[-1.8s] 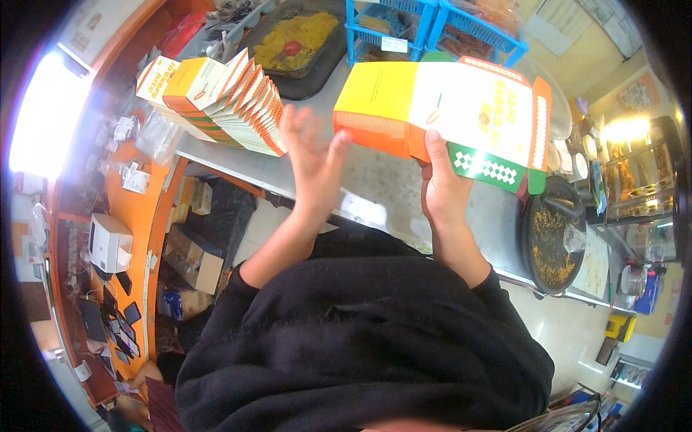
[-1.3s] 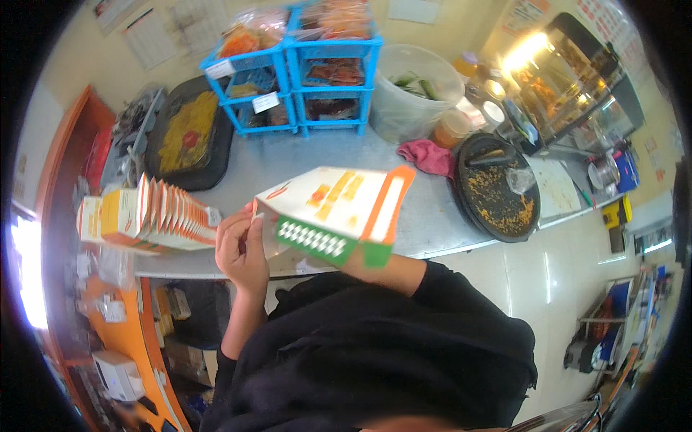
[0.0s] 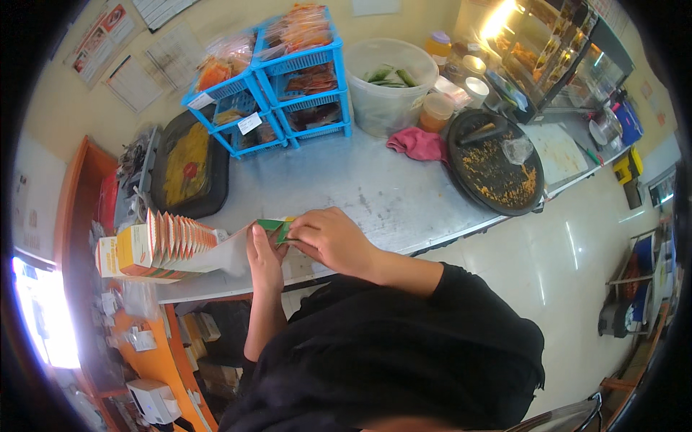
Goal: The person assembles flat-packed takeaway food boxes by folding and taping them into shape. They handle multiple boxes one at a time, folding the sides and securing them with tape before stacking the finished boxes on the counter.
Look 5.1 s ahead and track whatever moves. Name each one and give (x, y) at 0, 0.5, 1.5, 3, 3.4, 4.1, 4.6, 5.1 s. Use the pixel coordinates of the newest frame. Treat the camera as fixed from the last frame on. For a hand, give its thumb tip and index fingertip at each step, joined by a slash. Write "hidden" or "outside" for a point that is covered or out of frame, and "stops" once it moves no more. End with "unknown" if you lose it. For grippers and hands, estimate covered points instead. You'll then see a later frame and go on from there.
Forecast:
yellow, orange and green takeaway box: (254, 240) (270, 254) (298, 262) (273, 258) (290, 257) (278, 266) (276, 271) (268, 275)
left hand: (257, 226)/(269, 220) (293, 233)/(291, 222) (247, 247)/(254, 241) (297, 259)/(291, 239) (250, 250)/(245, 246) (257, 262)/(250, 263) (248, 280)/(248, 276) (242, 278)/(240, 274)
right hand: (299, 244)/(295, 232) (306, 232)/(301, 223) (278, 244)/(269, 235) (282, 246)/(276, 231) (291, 211)/(292, 203) (270, 257)/(267, 254) (263, 268)/(260, 264) (258, 265)/(253, 264)

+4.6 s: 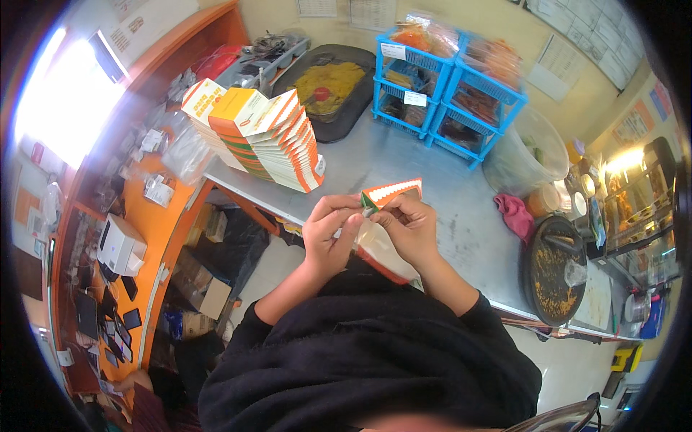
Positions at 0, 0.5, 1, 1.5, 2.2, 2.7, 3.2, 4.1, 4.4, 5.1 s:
yellow, orange and green takeaway box: (384, 227) (376, 225) (375, 210) (359, 225) (337, 178) (342, 179) (256, 148) (247, 117) (243, 121) (241, 133)
left hand: (358, 216)/(359, 213) (353, 210)/(353, 205) (367, 210)/(360, 182) (331, 187)/(333, 183) (358, 242)/(314, 170) (335, 246)/(318, 173) (277, 190)/(230, 149) (250, 145)/(246, 122) (248, 143)/(239, 115) (251, 128)/(260, 110)
right hand: (371, 216)/(371, 211) (368, 211)/(366, 207) (364, 204)/(357, 193) (389, 186)/(384, 182) (416, 157)/(423, 137) (351, 173)/(333, 165) (307, 158)/(297, 143) (236, 99)/(236, 99) (244, 108)/(237, 89) (250, 131)/(256, 106)

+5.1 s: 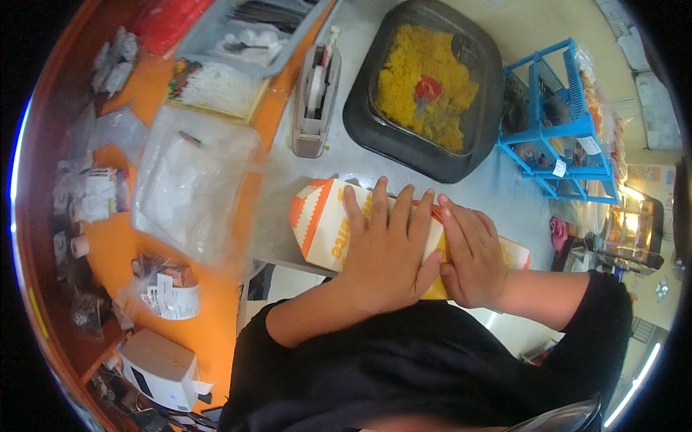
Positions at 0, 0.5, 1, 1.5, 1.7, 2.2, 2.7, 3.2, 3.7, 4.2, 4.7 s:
yellow, orange and green takeaway box: (384, 238) (383, 231) (420, 255) stops
bundle of flat box blanks: hidden hidden hidden hidden hidden hidden hidden outside (515, 324) (514, 270) (542, 293)
right hand: (441, 264)/(444, 209) (439, 252)/(439, 198) (453, 256)/(441, 225) (410, 397)/(390, 407) (370, 379)/(351, 381) (240, 404)/(227, 400) (239, 397)/(227, 391) outside (519, 320)/(524, 309) (533, 285)/(542, 263) (559, 299)/(567, 282)

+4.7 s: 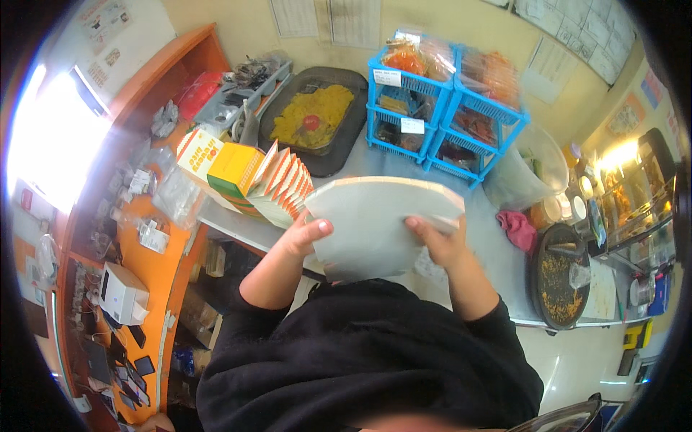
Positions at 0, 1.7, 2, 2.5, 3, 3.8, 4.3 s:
bundle of flat box blanks: (376, 225) (402, 238) (403, 235) (386, 222) (421, 204) (409, 174) (417, 165)
left hand: (323, 230)/(355, 192) (385, 244)/(398, 189) (362, 199)/(388, 186) (334, 162)/(362, 158) (380, 229)/(377, 224) (368, 201)/(370, 203) (391, 223)/(385, 228)
right hand: (406, 228)/(408, 201) (399, 229)/(401, 211) (393, 241)/(399, 218) (400, 242)/(402, 214) (475, 202)/(455, 178) (407, 249)/(407, 251) (433, 207)/(425, 200)

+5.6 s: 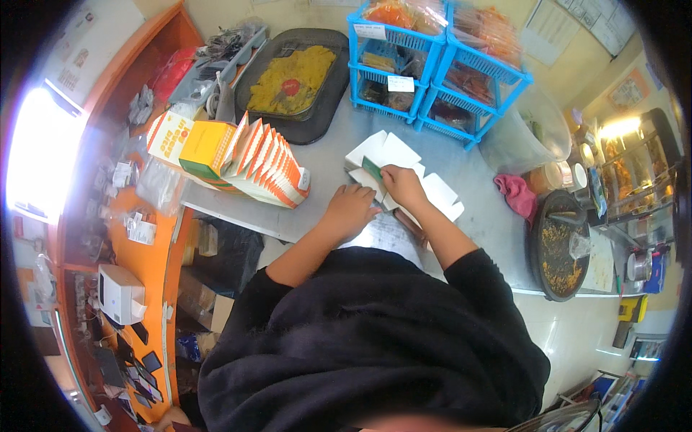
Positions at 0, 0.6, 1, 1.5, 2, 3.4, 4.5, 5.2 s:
bundle of flat box blanks: (402, 189) (408, 207) stops
yellow, orange and green takeaway box: (395, 181) (406, 145) (390, 164) (409, 176) (392, 181) (364, 130) (436, 204) (369, 143)
left hand: (375, 213)/(372, 191) (385, 171)/(373, 131) (366, 169)/(360, 164) (390, 196)/(391, 184) (345, 170)/(333, 132) (332, 162)/(335, 148) (375, 186)/(373, 178) (348, 169)/(355, 152)
right hand: (383, 173)/(382, 170) (384, 158)/(394, 142) (399, 169)/(400, 165) (397, 193)/(397, 178) (442, 155)/(447, 141) (363, 215)/(355, 185) (406, 176)/(398, 161) (431, 154)/(432, 145)

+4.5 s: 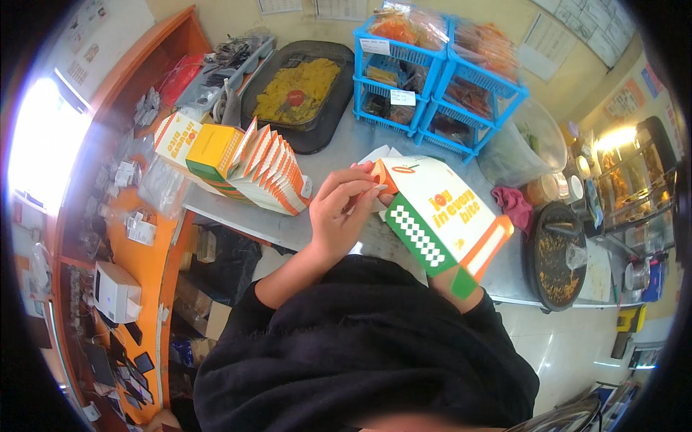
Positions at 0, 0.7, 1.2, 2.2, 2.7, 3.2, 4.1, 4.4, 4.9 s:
yellow, orange and green takeaway box: (435, 211) (372, 151) (368, 167) (349, 196) (400, 225) (407, 221) (391, 202) (393, 201) (392, 210)
left hand: (377, 192)/(375, 184) (351, 176)/(357, 160) (401, 177)/(396, 168) (396, 200)/(398, 183) (395, 202)/(394, 199) (364, 154)/(376, 165) (410, 200)/(410, 180) (414, 210)/(416, 188) (394, 185)/(389, 175)
right hand: (407, 183)/(399, 169) (430, 163)/(432, 155) (415, 194)/(426, 188) (404, 208)/(407, 196) (415, 189)/(414, 173) (399, 203)/(402, 190) (408, 206)/(415, 199) (413, 196)/(419, 185) (426, 186)/(425, 173)

